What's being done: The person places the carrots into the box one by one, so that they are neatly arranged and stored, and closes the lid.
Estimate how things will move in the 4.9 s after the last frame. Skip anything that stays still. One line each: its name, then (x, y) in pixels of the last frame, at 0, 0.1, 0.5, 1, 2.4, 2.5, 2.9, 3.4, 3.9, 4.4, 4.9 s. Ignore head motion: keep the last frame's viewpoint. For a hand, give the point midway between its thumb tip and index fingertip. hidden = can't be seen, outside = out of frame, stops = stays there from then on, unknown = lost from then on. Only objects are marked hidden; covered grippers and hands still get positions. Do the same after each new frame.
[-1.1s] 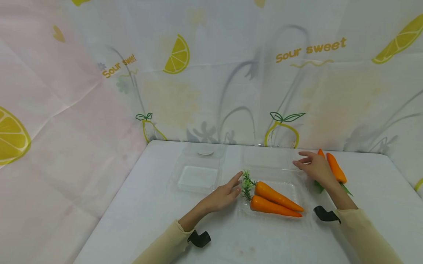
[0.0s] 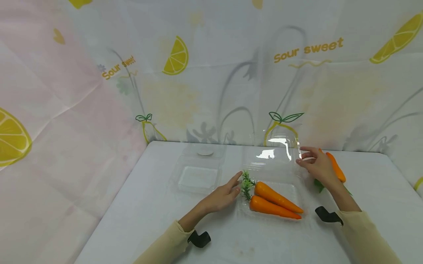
right hand: (296, 155) (297, 156) (301, 160) (303, 170) (305, 188) (305, 189) (310, 209) (308, 219) (306, 223) stops

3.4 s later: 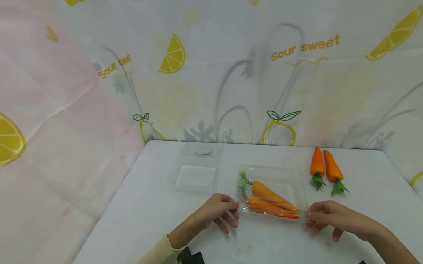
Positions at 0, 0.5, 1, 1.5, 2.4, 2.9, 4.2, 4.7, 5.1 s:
large clear plastic clamshell box: (272, 193) (271, 192) (271, 194) (271, 194) (269, 189) (269, 190) (274, 162) (271, 155) (271, 155)
right hand: (305, 217) (304, 221) (304, 221) (304, 221) (300, 213) (299, 214) (296, 173) (295, 166) (301, 170)

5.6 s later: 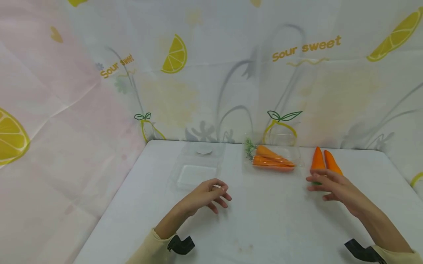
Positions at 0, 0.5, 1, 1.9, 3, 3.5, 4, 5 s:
clear clamshell box with round label: (198, 168) (198, 168) (198, 168) (198, 168) (202, 174) (206, 182) (213, 193) (229, 206)
left hand: (224, 190) (204, 174) (186, 162) (169, 161) (173, 173) (173, 180) (177, 190) (192, 206)
right hand: (310, 175) (310, 178) (310, 182) (309, 185) (308, 187) (308, 188) (308, 191) (307, 193)

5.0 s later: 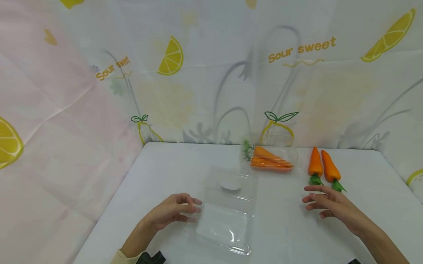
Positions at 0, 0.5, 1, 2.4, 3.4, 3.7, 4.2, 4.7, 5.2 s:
clear clamshell box with round label: (227, 208) (238, 212) (250, 214) (260, 214) stops
left hand: (190, 209) (203, 214) (215, 216) (227, 223) stops
right hand: (305, 193) (304, 193) (304, 194) (313, 189) (334, 166) (336, 161) (332, 160) (330, 164) (336, 167)

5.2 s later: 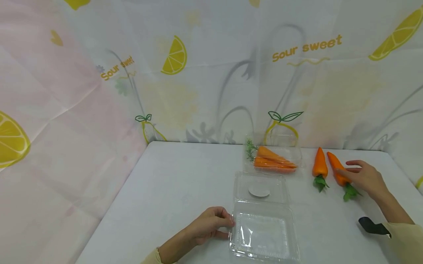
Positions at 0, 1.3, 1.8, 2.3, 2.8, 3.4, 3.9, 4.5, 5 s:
orange carrot with broad leaves: (339, 171) (347, 170) (348, 170) (350, 171) (351, 172) (352, 174) (352, 177) (350, 175) (348, 175)
right hand: (342, 168) (350, 173) (355, 175) (358, 174) (358, 174) (359, 176) (358, 175) (356, 170) (353, 174)

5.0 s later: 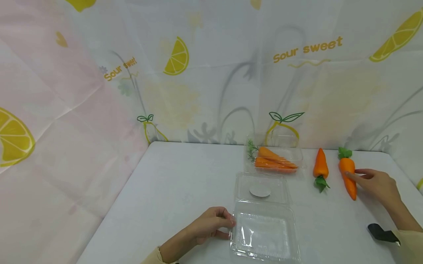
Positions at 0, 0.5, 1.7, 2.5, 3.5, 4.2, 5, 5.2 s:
orange carrot with broad leaves: (348, 175) hidden (350, 174) (339, 175) (308, 185) (285, 199) (267, 212) (265, 214)

